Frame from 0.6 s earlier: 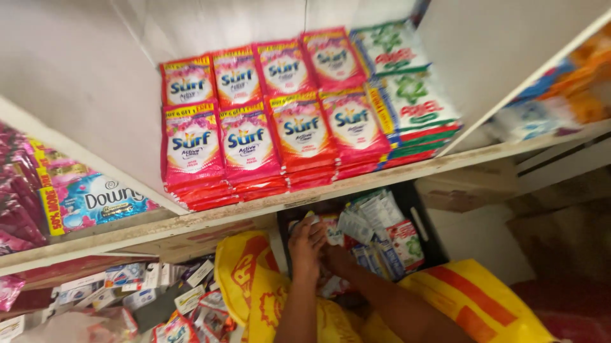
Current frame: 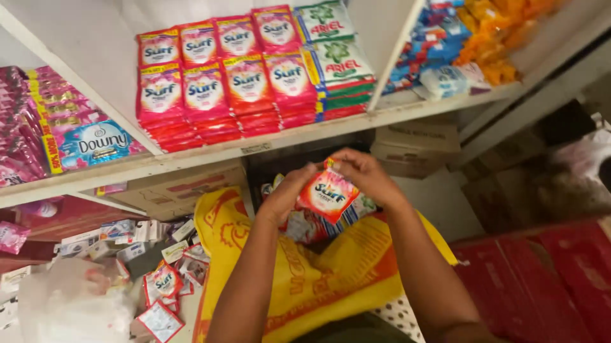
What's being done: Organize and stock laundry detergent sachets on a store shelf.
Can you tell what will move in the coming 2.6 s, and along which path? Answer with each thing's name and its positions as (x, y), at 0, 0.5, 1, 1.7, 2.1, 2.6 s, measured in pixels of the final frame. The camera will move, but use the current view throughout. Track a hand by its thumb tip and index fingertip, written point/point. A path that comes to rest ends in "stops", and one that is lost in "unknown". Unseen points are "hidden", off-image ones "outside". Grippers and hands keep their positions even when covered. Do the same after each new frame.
red-orange Surf detergent sachet bunch: (328, 193) (335, 186) (331, 173) (331, 164) (332, 164) (326, 165)
left hand: (313, 166)/(329, 168) (334, 192)/(330, 185) (329, 165)/(323, 162) (330, 182)/(327, 161) (326, 183)/(325, 170) (321, 186)/(319, 167)
right hand: (336, 167)/(331, 162) (356, 160)/(353, 157) (359, 159)/(354, 158) (343, 170)/(341, 162) (346, 167)/(345, 158) (356, 159)/(349, 157)

